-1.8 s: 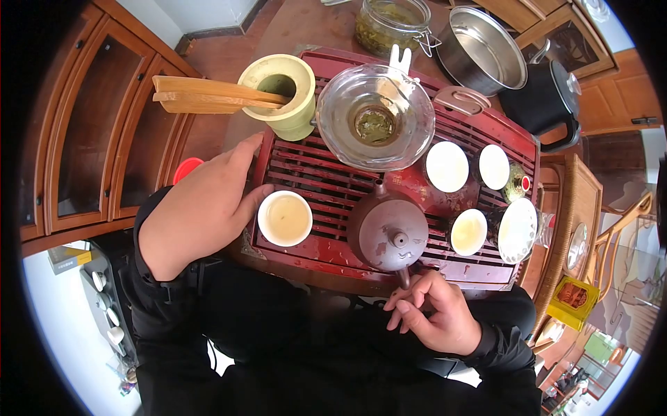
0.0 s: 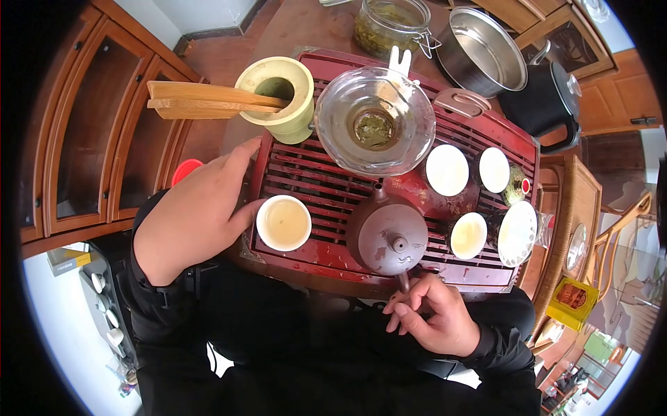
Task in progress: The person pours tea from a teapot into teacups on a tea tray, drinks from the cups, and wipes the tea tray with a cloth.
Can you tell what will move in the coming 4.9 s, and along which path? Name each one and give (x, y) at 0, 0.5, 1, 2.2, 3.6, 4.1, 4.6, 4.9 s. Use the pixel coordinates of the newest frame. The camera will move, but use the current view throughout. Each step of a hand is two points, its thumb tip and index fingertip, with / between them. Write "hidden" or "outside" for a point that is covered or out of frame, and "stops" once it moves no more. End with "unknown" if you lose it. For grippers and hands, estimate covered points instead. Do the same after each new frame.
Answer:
wide gaiwan bowl with patterned rim: (516, 234) (516, 234) (516, 234) (516, 234) (532, 236) (519, 237) stops

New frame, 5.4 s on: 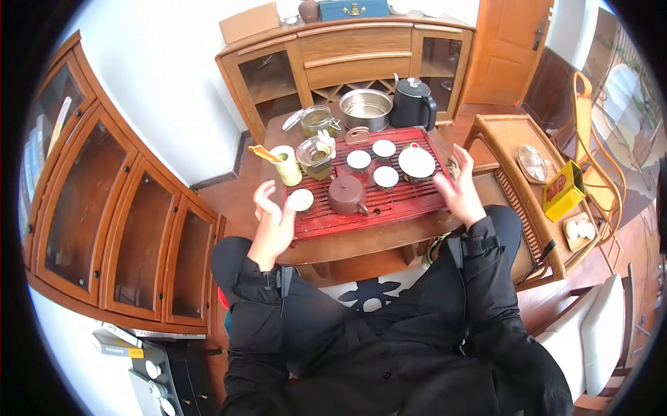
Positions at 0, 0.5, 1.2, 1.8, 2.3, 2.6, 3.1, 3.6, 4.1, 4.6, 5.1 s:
gray-brown cloth: (452, 170) (456, 171) (464, 200) (425, 225) (391, 234) (383, 235) (355, 242) (328, 248) (358, 246) (412, 233) (421, 231)
left hand: (293, 203)/(268, 183) (274, 203)/(257, 186) (280, 210)/(259, 190) (280, 210)/(255, 190) (280, 211)/(256, 190) (281, 211)/(256, 191) (282, 213)/(257, 192) (281, 214)/(258, 194) (277, 213)/(256, 194) (277, 213)/(256, 193) (281, 214)/(264, 194)
right hand: (436, 179)/(458, 149) (455, 175)/(452, 168) (460, 207)/(470, 204) (417, 226)/(437, 225) (378, 242)/(406, 232) (371, 253)/(395, 230) (345, 259)/(368, 242) (327, 269)/(340, 242) (373, 260)/(375, 230) (429, 244)/(427, 216) (431, 243)/(436, 217)

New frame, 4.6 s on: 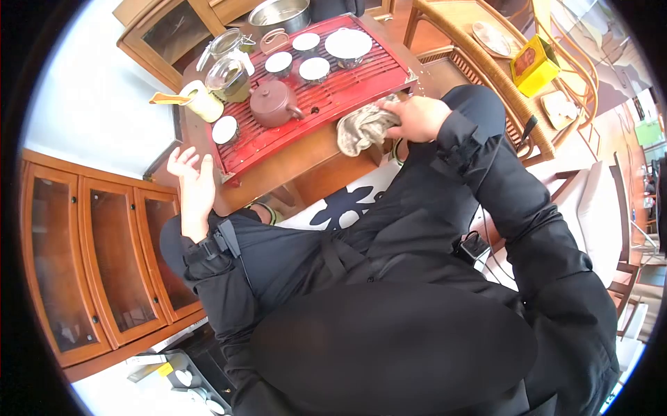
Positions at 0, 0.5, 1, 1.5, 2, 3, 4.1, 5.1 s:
gray-brown cloth: (366, 126) (374, 120) (323, 147) (333, 145) (371, 120) (381, 120) stops
left hand: (206, 156)/(179, 147) (210, 157)/(185, 143) (315, 195)/(299, 154) (307, 189)/(282, 150) (299, 188)/(276, 151) (245, 174)/(211, 162) (235, 173)/(225, 158) (233, 171)/(225, 154)
right hand: (389, 134)/(379, 103) (392, 132)/(391, 101) (352, 156)/(344, 135) (362, 139)/(355, 125) (398, 114)/(403, 108) (400, 89)/(406, 66) stops

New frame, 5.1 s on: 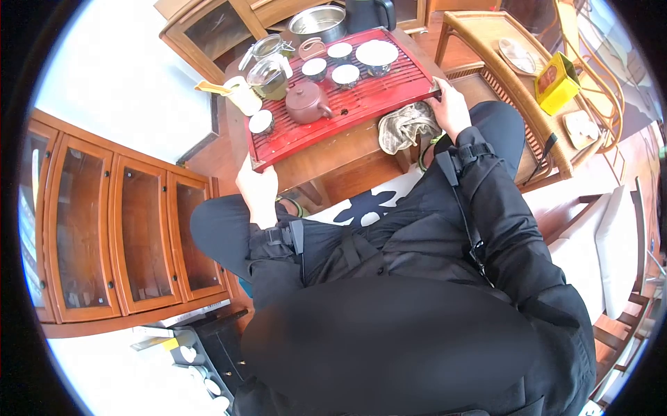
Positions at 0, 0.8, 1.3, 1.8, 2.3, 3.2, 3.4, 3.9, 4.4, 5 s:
gray-brown cloth: (406, 128) (396, 130) (391, 129) (353, 141) (339, 144) (344, 153) (351, 155) (365, 147) (398, 88) (443, 76)
right hand: (427, 97)/(432, 78) (406, 136)/(406, 113) (382, 156)/(376, 120) (343, 185)/(327, 142) (314, 179)/(312, 141) (347, 169)/(325, 162) (357, 163)/(339, 159) (383, 148)/(356, 147) (409, 78)/(399, 59) (450, 58)/(447, 51)

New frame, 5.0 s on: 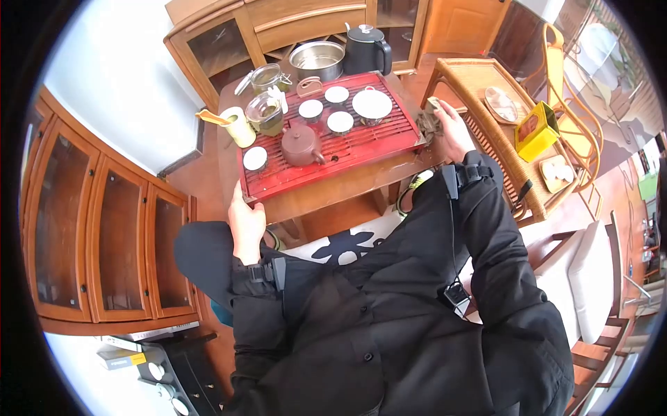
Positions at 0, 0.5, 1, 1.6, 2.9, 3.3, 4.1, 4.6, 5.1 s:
gray-brown cloth: (428, 125) (415, 113) (398, 87) hidden (418, 85) (404, 79) (404, 103) (404, 95) (424, 88)
left hand: (256, 203)/(242, 179) (226, 201)/(215, 179) (215, 166)/(214, 165) (229, 164)/(228, 161) (227, 172)/(222, 177) (228, 174)/(228, 177) (229, 171)/(232, 168) (232, 166)/(234, 165) (228, 172)/(225, 165)
right hand: (438, 110)/(436, 102) (407, 100)/(405, 99) (395, 74)/(395, 70) (393, 91)/(388, 76) (421, 82)/(425, 71) (404, 80)/(402, 66) (414, 119)/(396, 92) (410, 103)/(399, 87) (425, 88)/(425, 78)

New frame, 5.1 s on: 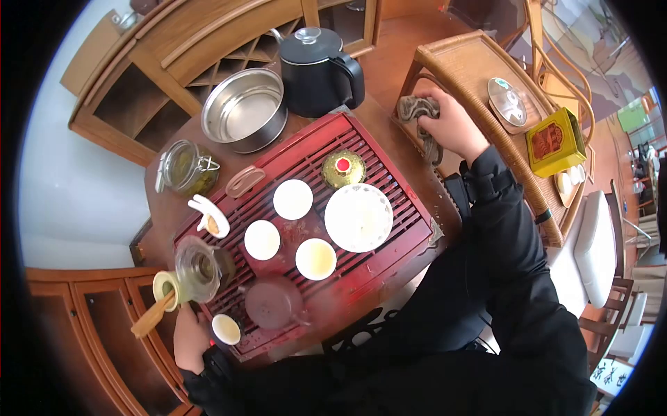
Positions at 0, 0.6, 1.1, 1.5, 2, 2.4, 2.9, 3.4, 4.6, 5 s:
gray-brown cloth: (421, 121) (443, 191) (438, 235) (429, 243) (380, 301) (354, 312) (343, 320) (323, 327) (298, 356) (294, 348)
left hand: (200, 313)/(192, 301) (200, 321)/(182, 300) (200, 325)/(180, 311) (204, 329)/(182, 312) (204, 325)/(184, 309) stops
right hand: (422, 121)/(419, 100) (447, 179)/(448, 162) (450, 232)/(452, 207) (426, 259)/(446, 224) (380, 323)/(401, 277) (368, 317)/(364, 299) (352, 323)/(349, 310) (334, 331)/(332, 321) (317, 360)/(311, 360) (311, 351)/(303, 352)

